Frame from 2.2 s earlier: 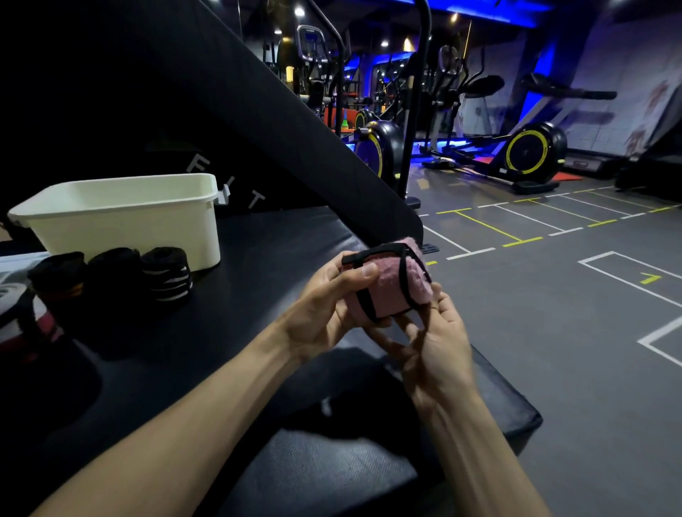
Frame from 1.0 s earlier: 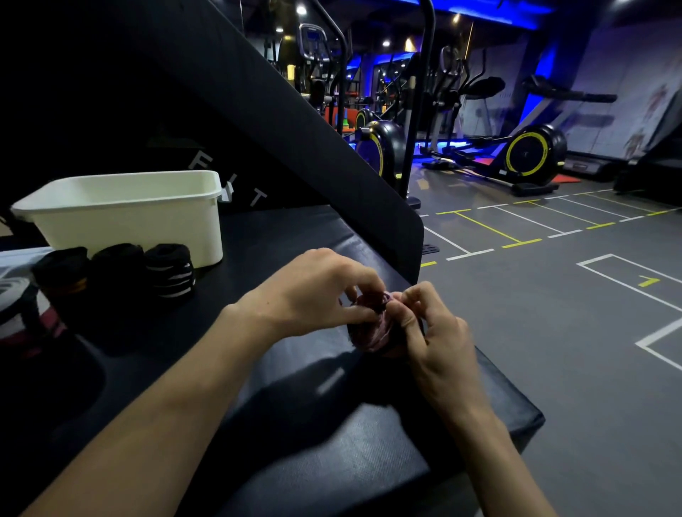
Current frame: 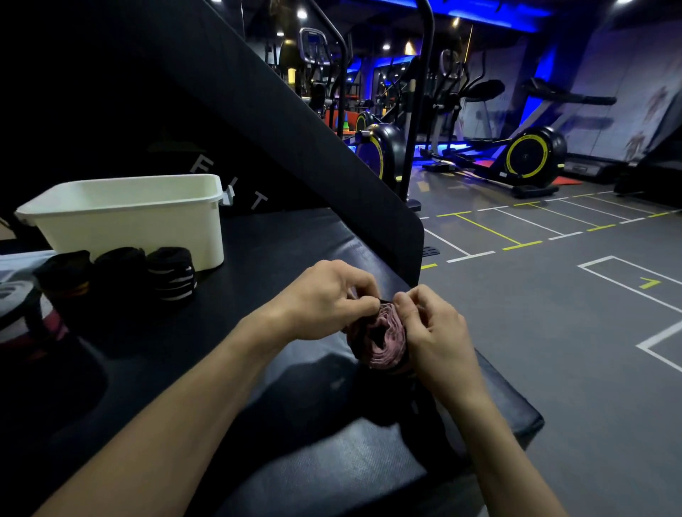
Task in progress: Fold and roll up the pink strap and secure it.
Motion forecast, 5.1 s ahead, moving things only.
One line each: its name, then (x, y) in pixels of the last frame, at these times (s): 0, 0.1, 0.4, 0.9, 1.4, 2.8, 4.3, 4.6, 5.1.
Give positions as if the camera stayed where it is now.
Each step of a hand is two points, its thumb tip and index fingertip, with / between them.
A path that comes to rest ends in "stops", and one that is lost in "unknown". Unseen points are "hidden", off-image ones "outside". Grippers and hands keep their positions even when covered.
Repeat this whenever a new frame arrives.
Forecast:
pink rolled strap: (379, 338) (378, 337) (381, 330) (385, 313) (385, 307) (397, 324) (409, 320) stops
left hand: (375, 301)/(374, 312) (367, 302)/(368, 313) (361, 301)/(362, 314) (358, 300)/(367, 311) (364, 301)/(372, 308) (390, 302)/(373, 296) (390, 304)/(387, 301) (390, 307)/(380, 304) (386, 322)/(374, 314)
right hand: (396, 295)/(404, 320) (393, 294)/(399, 314) (404, 287)/(399, 304) (359, 325)/(399, 284) (371, 313)/(404, 284) (411, 290)/(414, 279) (399, 308)/(412, 289) (398, 311)/(413, 292) (382, 325)/(400, 297)

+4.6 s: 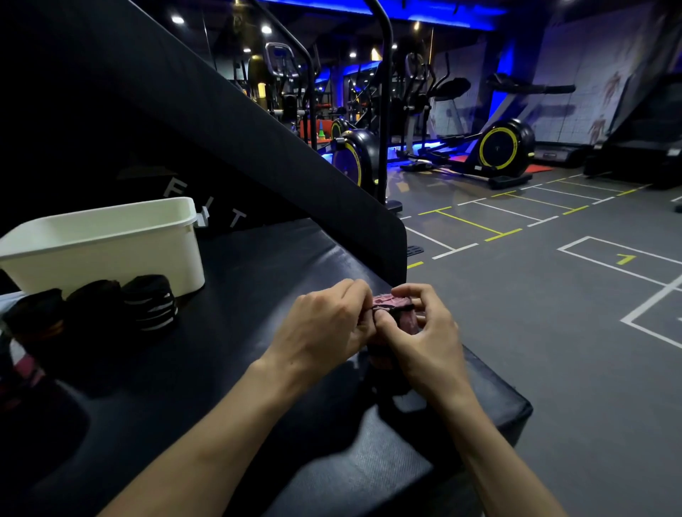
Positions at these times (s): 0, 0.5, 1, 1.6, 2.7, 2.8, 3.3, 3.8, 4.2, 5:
pink rolled strap: (391, 324) (387, 326) (386, 326) (387, 325) (392, 324) (391, 326) (392, 327) (387, 317) (385, 325) (382, 311)
left hand: (371, 313)/(361, 311) (368, 328)/(356, 322) (370, 334)/(354, 328) (371, 322)/(367, 312) (382, 318)/(375, 298) (383, 317)/(376, 298) (383, 316)/(379, 305) (401, 317)/(375, 289) (400, 311)/(382, 299) (401, 304)/(367, 291)
right hand: (379, 316)/(393, 295) (365, 332)/(380, 302) (363, 336)/(381, 298) (376, 321)/(392, 294) (383, 311)/(395, 296) (385, 307)/(387, 302) (386, 306)/(387, 303) (407, 276)/(394, 278) (396, 279)/(379, 291) (398, 285)/(364, 292)

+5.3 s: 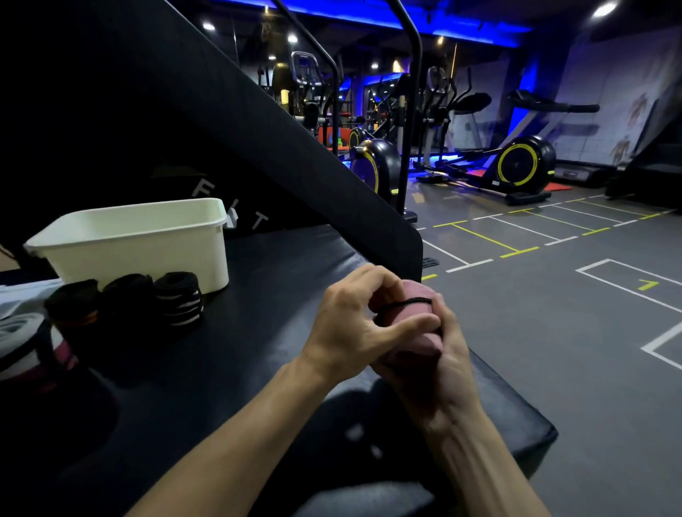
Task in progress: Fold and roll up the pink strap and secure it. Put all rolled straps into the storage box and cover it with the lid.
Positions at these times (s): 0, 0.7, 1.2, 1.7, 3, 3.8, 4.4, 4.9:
pink rolled strap: (411, 320) (298, 377) (95, 431) (15, 352) (28, 298) hidden hidden hidden
white and red rolled strap: (34, 351) (34, 351) (34, 351) (36, 349) (5, 335) (5, 335) (5, 335) outside
white plastic storage box: (136, 247) (136, 247) (136, 247) (136, 247) (18, 179) outside outside outside
left hand: (434, 318)/(400, 298) (289, 381)/(288, 341) (134, 403)/(139, 376) outside outside unknown
right hand: (431, 295)/(392, 295) (318, 335)/(284, 342) (138, 387)/(148, 371) (61, 358)/(105, 305) (65, 337)/(106, 293) outside outside (15, 343)/outside

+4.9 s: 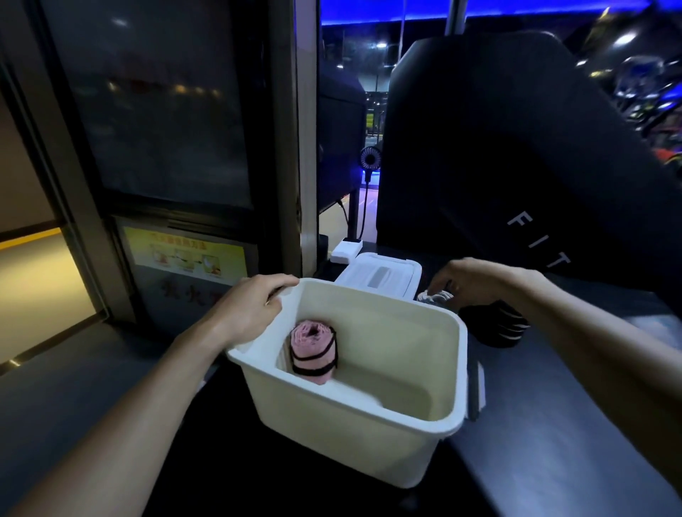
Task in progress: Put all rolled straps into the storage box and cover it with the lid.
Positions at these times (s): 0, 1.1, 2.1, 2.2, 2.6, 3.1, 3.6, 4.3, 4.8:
white and red rolled strap: (435, 297) (275, 353) (315, 359) stops
black rolled strap with orange stripe: (442, 295) (442, 295) (447, 291) (447, 291) (450, 290) (370, 280) (360, 353) (388, 341) (388, 341)
plain black rolled strap: (477, 300) (477, 300) (477, 300) (477, 300) (477, 300) (477, 300) (477, 300) (476, 297) (463, 277)
white plastic storage box: (350, 375) (353, 384) (367, 369) (366, 369) (367, 369) (368, 370) (366, 371) (373, 366) (371, 366)
left hand: (273, 297)/(296, 277) (268, 290)/(294, 281) (286, 294)/(302, 275) (286, 294)/(303, 277) (283, 296)/(303, 280) (293, 287)/(306, 276) (292, 289)/(305, 279) stops
right hand: (446, 312)/(433, 299) (301, 359)/(285, 346) (434, 261)/(422, 265) (451, 276)/(438, 271) (434, 299)/(443, 284) (369, 287)/(362, 258) (367, 357)/(357, 331) (460, 297)/(466, 282) (451, 291)/(459, 269)

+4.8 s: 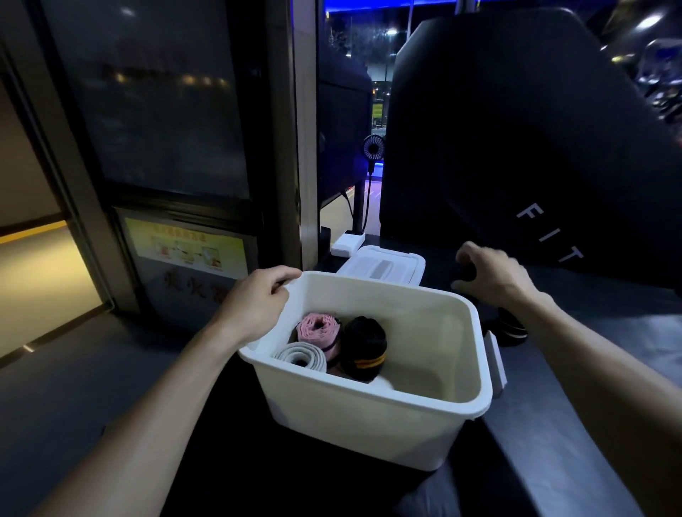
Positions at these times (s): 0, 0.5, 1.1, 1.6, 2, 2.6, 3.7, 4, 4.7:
plain black rolled strap: (466, 273) (350, 352) (362, 364) stops
black rolled strap with white stripes: (510, 328) (510, 328) (510, 328) (511, 316) (469, 244) (448, 352) (561, 328) stops
white plastic storage box: (364, 366) (367, 367) (365, 367) (365, 367) (387, 366) (409, 369) (546, 340) (543, 334) (549, 344)
white plastic box lid: (382, 268) (382, 268) (382, 268) (382, 268) (382, 268) (382, 268) (382, 268) (382, 274) (362, 183)
left hand: (280, 287)/(298, 269) (279, 283)/(297, 266) (280, 283)/(297, 264) (280, 283)/(299, 262) (299, 285)/(317, 265) (323, 287)/(340, 270) (378, 263)/(374, 271) (362, 284)/(326, 289) (285, 201)/(290, 202)
right hand: (453, 287)/(462, 264) (359, 369)/(333, 335) (384, 296)/(382, 297) (498, 324)/(494, 308) (456, 253)/(460, 218) (448, 374)/(436, 323) (534, 341)/(546, 357) (529, 339)/(549, 360) (563, 312)/(552, 322)

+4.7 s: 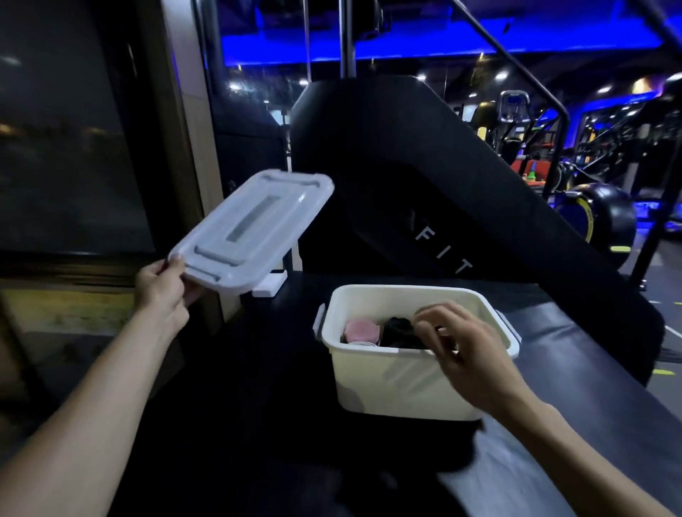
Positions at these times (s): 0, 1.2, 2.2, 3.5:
white plastic storage box: (416, 350) (415, 366) (415, 372) (403, 219)
white plastic box lid: (254, 229) (413, 316) (414, 319) (405, 208)
left hand: (180, 254)/(187, 254) (343, 310)/(332, 322) (371, 323)/(357, 308) (361, 197)/(362, 218)
right hand: (420, 321)/(417, 330) (503, 332)/(498, 338) (459, 333)/(464, 323) (410, 178)/(413, 218)

